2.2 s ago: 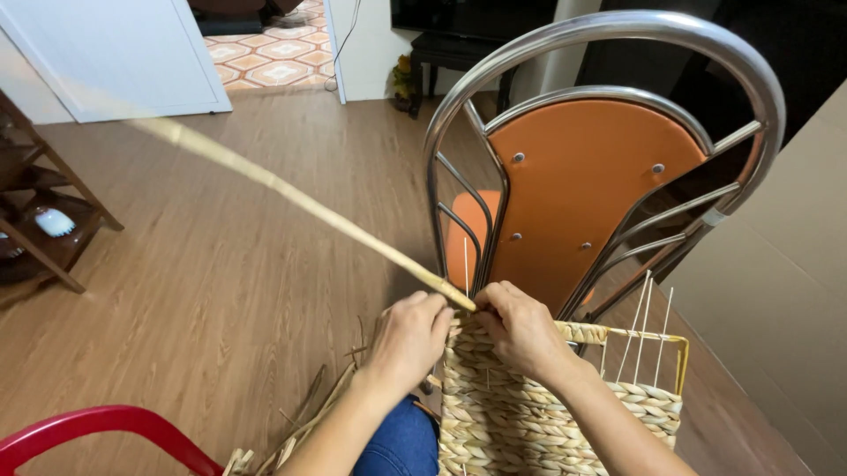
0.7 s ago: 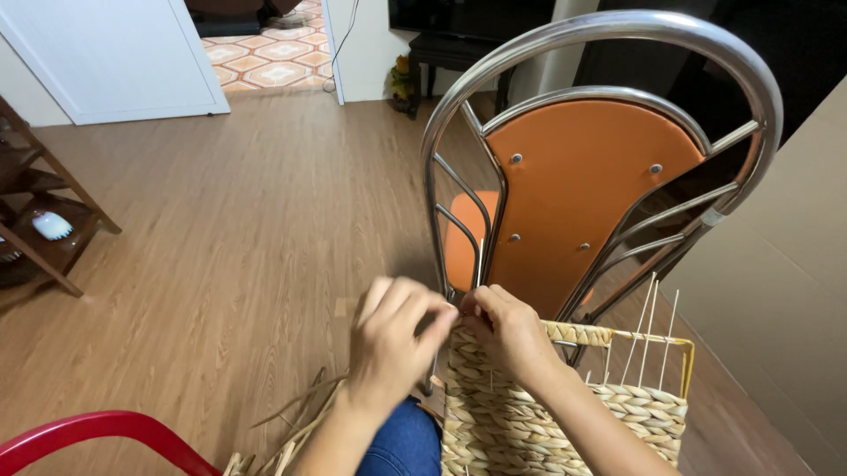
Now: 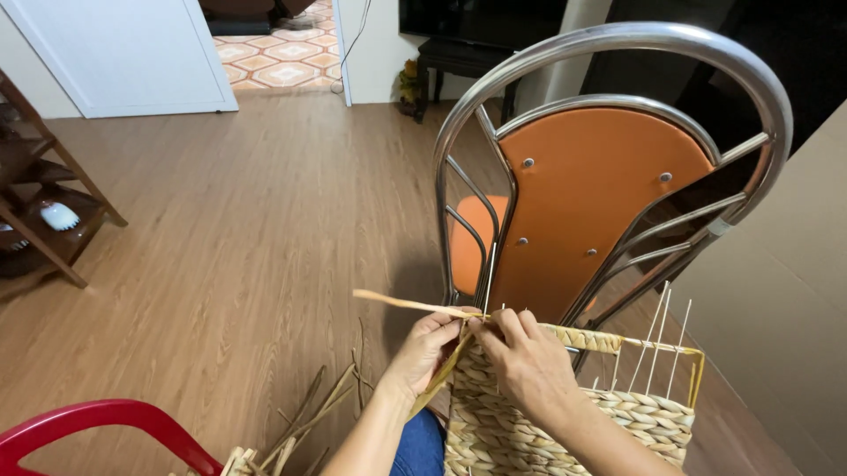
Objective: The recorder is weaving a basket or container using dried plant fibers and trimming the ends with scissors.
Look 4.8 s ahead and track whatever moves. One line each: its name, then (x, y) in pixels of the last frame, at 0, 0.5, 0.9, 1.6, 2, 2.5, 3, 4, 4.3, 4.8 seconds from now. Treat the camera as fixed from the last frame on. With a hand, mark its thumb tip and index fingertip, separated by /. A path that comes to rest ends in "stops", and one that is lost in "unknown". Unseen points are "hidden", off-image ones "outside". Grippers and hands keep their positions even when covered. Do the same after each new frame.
long dried fiber strand: (434, 383) (436, 409) (433, 415) (427, 430) (421, 426) (406, 425) (415, 416) (434, 398) (440, 404) (370, 456)
short dried fiber strand: (417, 305) (466, 315) (506, 352) (455, 318) (454, 322) (442, 327) (514, 377) (462, 319) (458, 317) (459, 343)
left hand: (460, 321)/(475, 315) (460, 316)/(473, 316) (451, 317)/(463, 321) (451, 315)/(459, 316) (447, 318)/(454, 318) (409, 316)/(411, 306) (450, 338)/(456, 322) (462, 307)/(471, 306) (457, 310)/(469, 310) (454, 326)/(461, 321)
right hand: (494, 352)/(478, 321) (540, 305)/(525, 297) (537, 313)/(526, 306) (538, 313)/(527, 307) (538, 313)/(528, 308) (517, 321)/(506, 312) (519, 382)/(510, 378) (471, 318)/(472, 308) (471, 327)/(469, 314) (483, 320)/(472, 320)

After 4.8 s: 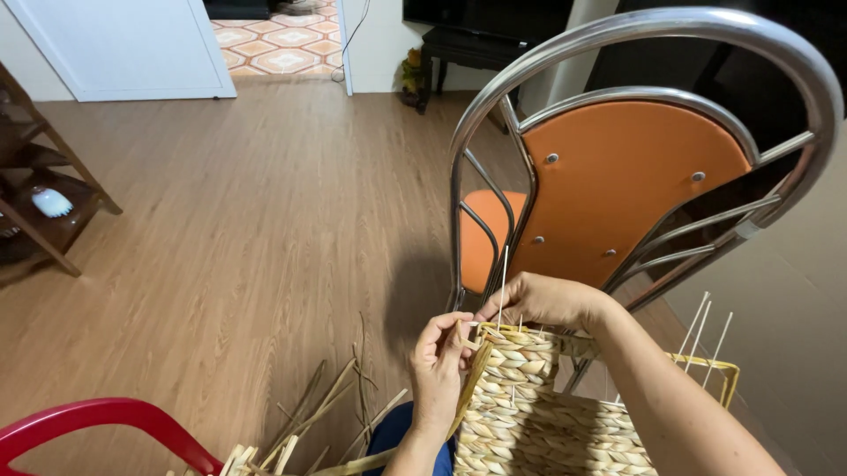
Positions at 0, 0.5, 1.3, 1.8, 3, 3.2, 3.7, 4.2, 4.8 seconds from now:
long dried fiber strand: (384, 457) (384, 457) (321, 364) (476, 316) (641, 238) (657, 203) (691, 245) (641, 198) (575, 136)
short dried fiber strand: (470, 342) (476, 332) (520, 320) hidden (575, 370) (575, 370) (575, 370) (575, 370) hidden
left hand: (464, 324)/(472, 320) (464, 336)/(473, 328) (453, 337)/(453, 326) (485, 326)/(483, 313) (490, 330)/(496, 330) (490, 333)/(499, 328) (489, 331)/(493, 328) (492, 331)/(496, 328) (490, 329)/(498, 321)
right hand: (493, 319)/(481, 318) (517, 334)/(499, 327) (526, 328)/(516, 326) (528, 332)/(517, 325) (718, 189)/(723, 184) (692, 234)/(693, 226) (744, 332)/(714, 314) unknown

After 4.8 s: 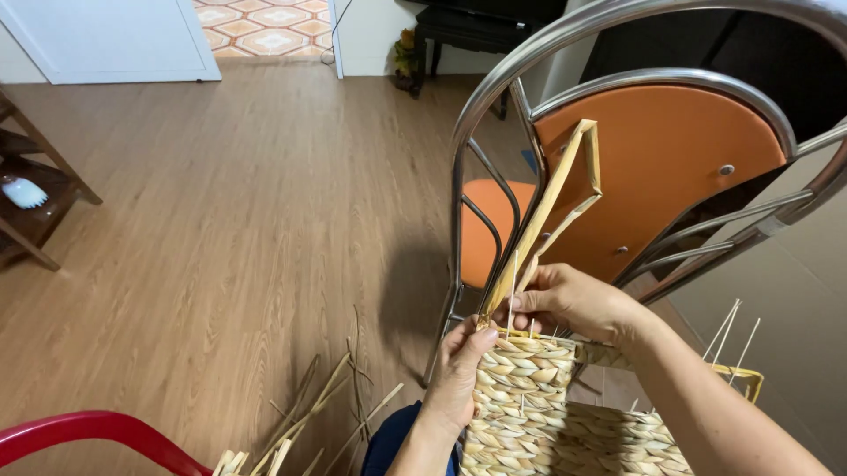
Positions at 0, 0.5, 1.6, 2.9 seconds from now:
woven basket panel on wire frame: (589, 431) (592, 433) (598, 436) (581, 468)
left hand: (491, 333)/(498, 324) (496, 338)/(500, 324) (474, 332)/(498, 325) (474, 331)/(500, 322)
right hand: (517, 286)/(512, 295) (504, 306)/(498, 308) (500, 315)/(496, 324) (178, 411)/(153, 332)

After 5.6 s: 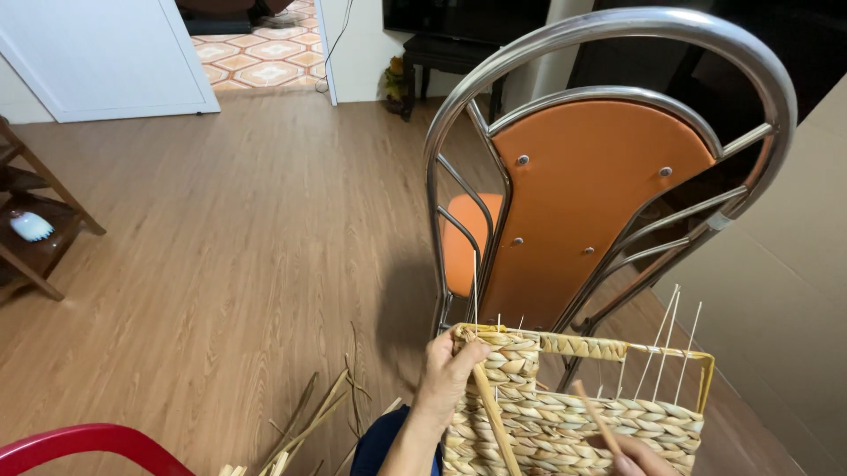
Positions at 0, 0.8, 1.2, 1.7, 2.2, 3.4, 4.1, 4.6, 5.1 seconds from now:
long dried fiber strand: (506, 450) (503, 444) (499, 444) (491, 445) (492, 450) (546, 447) (463, 290) (504, 316) (528, 327)
left hand: (486, 347)/(489, 342) (479, 345)/(486, 338) (453, 330)/(473, 353) (448, 332)/(479, 339) (460, 344)/(480, 336) (452, 336)/(485, 336) (452, 344)/(485, 338) (455, 341)/(487, 343) (455, 337)/(490, 333)
right hand: (605, 448)/(592, 432) (522, 404)/(496, 347) (508, 389)/(489, 340) (493, 362)/(499, 354) (506, 383)/(493, 347) (528, 303)/(520, 293) (509, 290)/(476, 259) (515, 289)/(510, 290) (532, 331)/(524, 331)

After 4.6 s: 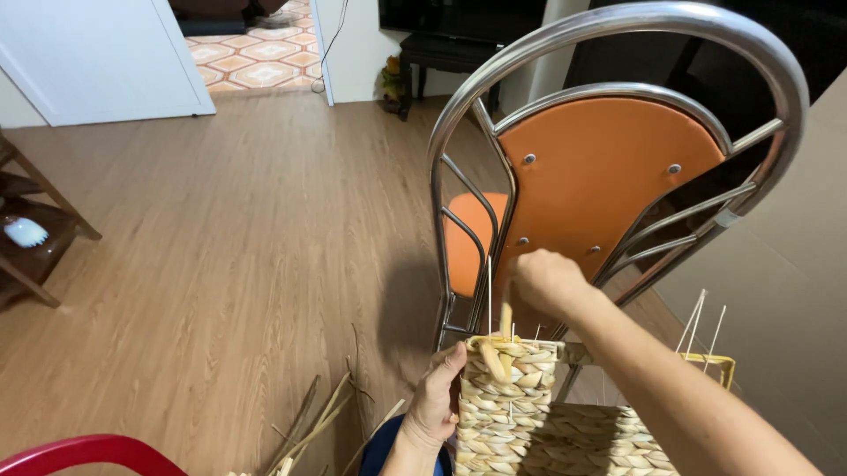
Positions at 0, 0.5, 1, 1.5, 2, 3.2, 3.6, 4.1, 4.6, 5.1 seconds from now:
woven basket panel on wire frame: (580, 431) (582, 428) (589, 436) (580, 434) (586, 446) (590, 449) (585, 451) (589, 452) (590, 461) (592, 464)
long dried fiber strand: (507, 317) (531, 328) (618, 381) hidden hidden (592, 373) stops
left hand: (459, 345)/(492, 346) (459, 341)/(494, 336) (466, 341)/(494, 349) (475, 331)/(503, 343) (479, 329)/(503, 338) (491, 325)/(504, 339) (487, 323)/(500, 334) (477, 324)/(493, 336) (484, 327)/(499, 342) (492, 331)/(499, 323)
right hand: (518, 290)/(513, 291) (536, 332)/(528, 332) (571, 367)/(568, 369) (552, 328)/(539, 324) (514, 318)/(519, 318) (809, 408)/(802, 409) outside outside (708, 437)/(725, 412) (747, 423)/(741, 397)

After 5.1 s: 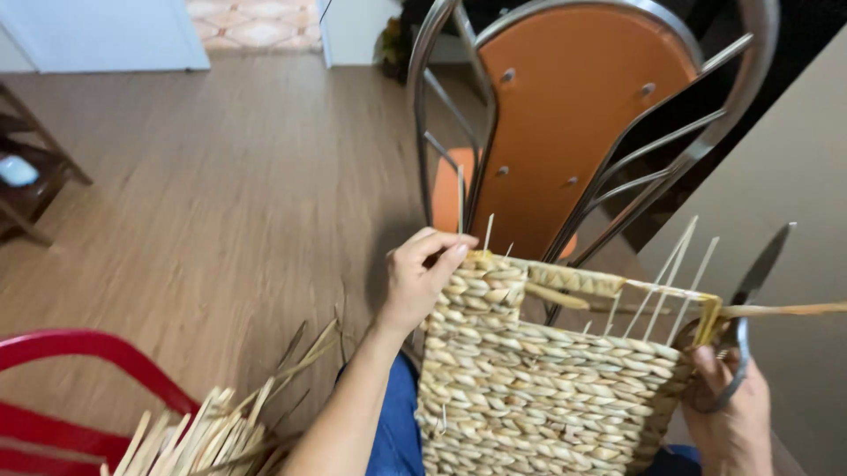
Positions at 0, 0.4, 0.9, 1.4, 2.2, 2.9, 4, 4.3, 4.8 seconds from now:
woven basket panel on wire frame: (549, 381) (543, 394) (544, 395) (557, 377) (544, 365) (542, 363) (549, 362) (543, 362) (541, 365)
large metal scissors: (732, 324) (734, 331) (731, 338) (666, 317) (544, 278) (523, 266) (476, 339) (468, 336) (457, 327)
long thin pale stick: (461, 201) (477, 201) (482, 185) (474, 189) (492, 190) (491, 191) hidden hidden hidden
left hand: (460, 249)/(467, 244) (461, 235)/(467, 226) (466, 219)/(469, 214) (452, 215)/(465, 218) (485, 235)/(486, 233) (484, 236)/(486, 234) (462, 270)/(465, 278) (462, 271)/(460, 280) (457, 266)/(456, 270)
right hand: (699, 352)/(698, 332) (695, 360)/(710, 345) (692, 367)/(708, 357) (770, 350)/(751, 348) (537, 333)/(561, 272) (535, 303)/(535, 257) (521, 346)/(484, 305) (516, 343)/(472, 298) (504, 325)/(470, 288)

